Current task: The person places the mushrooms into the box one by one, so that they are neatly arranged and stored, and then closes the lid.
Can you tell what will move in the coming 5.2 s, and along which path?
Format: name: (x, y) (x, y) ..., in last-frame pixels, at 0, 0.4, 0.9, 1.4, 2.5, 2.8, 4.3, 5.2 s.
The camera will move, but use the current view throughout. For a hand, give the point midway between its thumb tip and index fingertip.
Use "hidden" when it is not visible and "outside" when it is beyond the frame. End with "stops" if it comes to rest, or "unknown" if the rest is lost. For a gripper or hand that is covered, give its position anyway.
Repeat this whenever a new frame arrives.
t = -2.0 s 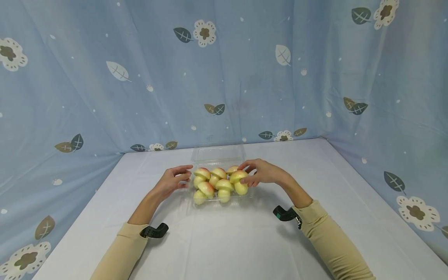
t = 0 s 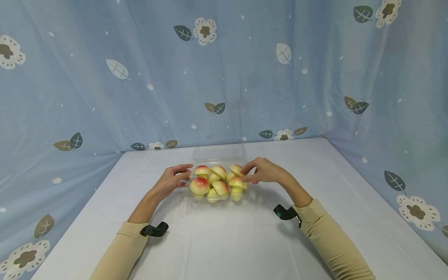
right hand: (240, 179) (241, 175) (243, 169) (244, 162) (247, 155) (245, 153) (243, 151) (244, 146)

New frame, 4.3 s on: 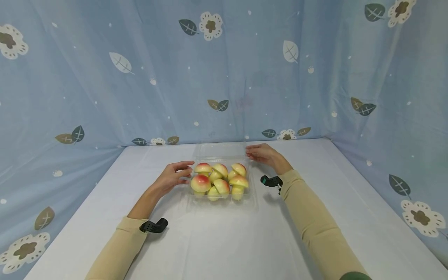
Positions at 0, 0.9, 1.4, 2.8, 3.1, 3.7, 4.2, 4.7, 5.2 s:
right hand: (246, 150) (247, 145) (248, 142) (254, 158) (254, 163) (253, 167) (252, 173) (251, 167) (250, 165)

